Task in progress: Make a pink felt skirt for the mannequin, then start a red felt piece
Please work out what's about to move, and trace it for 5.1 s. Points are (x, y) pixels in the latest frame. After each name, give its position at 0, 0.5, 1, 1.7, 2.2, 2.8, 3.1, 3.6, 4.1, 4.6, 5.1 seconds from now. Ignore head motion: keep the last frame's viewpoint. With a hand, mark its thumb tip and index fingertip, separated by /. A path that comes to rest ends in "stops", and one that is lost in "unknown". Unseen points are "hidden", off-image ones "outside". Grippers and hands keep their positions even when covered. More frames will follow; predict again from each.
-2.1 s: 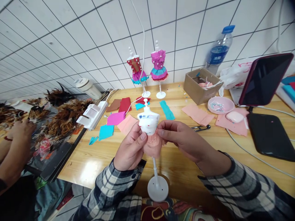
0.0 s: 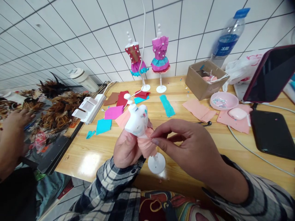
white mini mannequin on a stand: (141, 131) (149, 134) (146, 133) (137, 127) (130, 125) (142, 127) (140, 128) (139, 133) (140, 132) (141, 130) (146, 133)
pink felt skirt piece: (147, 145) (151, 150) (151, 144) (149, 134) (147, 136) (147, 141) (155, 144) (155, 154) (154, 152) (153, 145) (155, 146)
left hand: (131, 133)/(146, 121) (141, 132)/(154, 126) (144, 134)/(154, 125) (137, 135)/(145, 117) (132, 131)/(137, 113) (143, 141)/(146, 116) (142, 132)/(147, 115) (138, 144)/(148, 123) (141, 146)/(150, 132) (139, 132)/(149, 128) (141, 137)/(155, 129)
right hand: (153, 140)/(151, 140) (155, 139)/(162, 135) (159, 136)/(162, 134) (165, 125)/(169, 121) (168, 122)/(173, 120) (155, 131)/(151, 119) (154, 133)/(158, 135) (154, 136)/(155, 140) (155, 138)/(157, 139) (156, 136)/(155, 135) (160, 136)/(161, 140)

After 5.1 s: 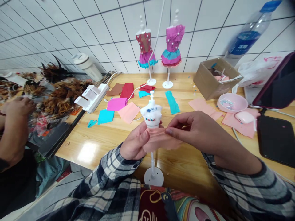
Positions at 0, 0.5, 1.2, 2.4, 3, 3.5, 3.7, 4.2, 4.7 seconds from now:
white mini mannequin on a stand: (153, 126) (155, 126) (153, 124) (158, 131) (143, 126) (145, 130) (146, 131) (146, 129) (115, 135)
pink felt skirt piece: (160, 140) (163, 141) (158, 138) (164, 146) (155, 142) (153, 144) (157, 143) (161, 144) (140, 132)
left hand: (148, 130)/(162, 123) (153, 127)/(165, 125) (148, 122)/(158, 118) (149, 138)/(169, 116) (150, 137)/(156, 114) (155, 146)/(157, 123) (160, 148)/(161, 122) (157, 144)/(158, 125) (135, 143)/(126, 128)
right hand: (166, 131)/(167, 135) (165, 129)/(167, 133) (163, 131)/(163, 132) (166, 134)/(163, 136) (159, 136)/(155, 130) (161, 136)/(160, 140) (164, 136)/(165, 142) (164, 130)/(164, 131) (151, 147)/(151, 134)

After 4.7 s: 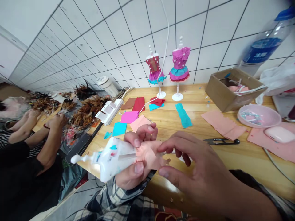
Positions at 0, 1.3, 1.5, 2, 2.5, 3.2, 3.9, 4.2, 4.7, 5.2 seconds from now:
white mini mannequin on a stand: (127, 157) (158, 156) (159, 157) (166, 159) (164, 162) (163, 162) (166, 160) (167, 156) (171, 142) (186, 120)
pink felt skirt piece: (150, 155) (169, 167) (169, 167) (176, 172) (177, 181) (178, 179) (180, 180) (177, 175) (173, 155) (185, 132)
left hand: (145, 167)/(137, 150) (174, 179)/(176, 146) (177, 177)/(174, 140) (186, 180)/(187, 150) (184, 196)/(192, 150) (179, 188)/(178, 141) (179, 181)/(188, 138) (177, 171)/(195, 145) (191, 169)/(190, 167) (189, 173)/(195, 145)
right hand: (161, 170)/(161, 155) (172, 160)/(170, 163) (172, 160)/(171, 165) (176, 162)/(178, 167) (175, 162)/(177, 168) (175, 159)/(180, 166) (173, 158)/(169, 152) (172, 153)/(175, 153) (173, 141)/(172, 138) (191, 115)/(184, 120)

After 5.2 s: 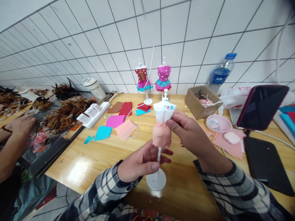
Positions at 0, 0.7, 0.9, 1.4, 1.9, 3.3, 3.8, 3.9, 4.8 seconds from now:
white mini mannequin on a stand: (163, 125) (140, 108) (143, 109) (158, 113) (165, 117) (157, 96) (151, 95) (152, 94) (152, 100)
pink felt skirt piece: (162, 135) (142, 121) (143, 122) (154, 125) (159, 130) (157, 103) (153, 103) (154, 103) (154, 106)
left hand: (161, 168)/(169, 146) (155, 146)/(147, 141) (155, 148)/(143, 146) (162, 151)/(151, 148) (162, 156)/(153, 153) (159, 111)/(157, 111) (156, 113)/(159, 113) stops
right hand: (166, 121)/(162, 125) (160, 129)/(151, 137) (153, 133)/(151, 131) (155, 129)/(153, 127) (163, 124)/(162, 125) unknown

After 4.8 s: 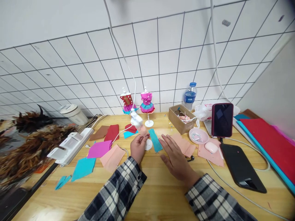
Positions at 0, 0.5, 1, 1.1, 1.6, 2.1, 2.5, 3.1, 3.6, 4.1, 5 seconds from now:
white mini mannequin on a stand: (140, 126) (145, 122) (144, 125) stops
small red felt piece: (130, 128) (130, 128) (131, 129) (134, 130) (127, 130) (121, 143) (136, 161) (137, 154) (130, 136) stops
long red felt sheet: (112, 133) (112, 133) (112, 133) (112, 133) (112, 133) (112, 133) (112, 133) (112, 133) (112, 133) (122, 141) (154, 168)
small turquoise felt piece: (129, 134) (129, 134) (131, 134) (131, 134) (132, 133) (127, 139) (121, 147) stops
left hand: (147, 136)/(148, 136) (152, 136)/(149, 132) (134, 136)/(135, 131) (135, 131)/(135, 127) (129, 132)/(128, 132) (125, 141)/(123, 144) (141, 159)/(140, 157) (128, 148)/(126, 151) (104, 134)/(102, 133) unknown
right hand: (161, 156)/(159, 140) (175, 162)/(168, 157) (179, 163)/(170, 161) (179, 163)/(169, 161) (177, 162)/(170, 161) (166, 167)/(165, 151) (136, 164)/(140, 155) (156, 163)/(156, 160) (172, 167)/(169, 163) (171, 167)/(166, 166) (167, 175)/(160, 167)

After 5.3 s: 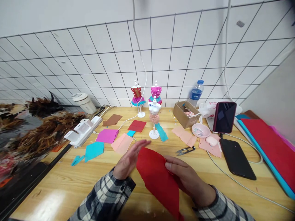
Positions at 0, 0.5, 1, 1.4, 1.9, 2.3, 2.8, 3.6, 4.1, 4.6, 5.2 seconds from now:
long red felt sheet: (158, 178) (158, 166) (144, 176) (145, 179) (147, 178) (147, 178) (149, 181) (150, 183) (150, 183) (150, 184) (154, 174)
black thread snips: (186, 150) (186, 150) (186, 150) (179, 151) (185, 147) (191, 147) (177, 154) (154, 162) (156, 163) (183, 151) (179, 155)
pink felt strip: (184, 136) (184, 136) (184, 136) (184, 136) (184, 136) (186, 137) (170, 141) (156, 149) (158, 153) (173, 149) hidden
left hand: (134, 159)/(145, 141) (145, 184)/(154, 181) (141, 181)/(149, 174) (143, 181)/(150, 172) (143, 173)/(149, 166) (147, 173)/(149, 160) (147, 174)/(150, 160) (149, 180)/(150, 161) (148, 178)/(144, 158) (144, 170)/(140, 173) (149, 179)/(157, 165)
right hand: (165, 165)/(156, 159) (175, 146)/(171, 143) (182, 148)/(176, 142) (185, 153)/(182, 148) (187, 151)/(187, 150) (192, 149)/(191, 149) (178, 155)/(174, 152) (156, 163)/(154, 163) (159, 164)/(158, 159) (180, 153)/(183, 149) (168, 156)/(175, 153)

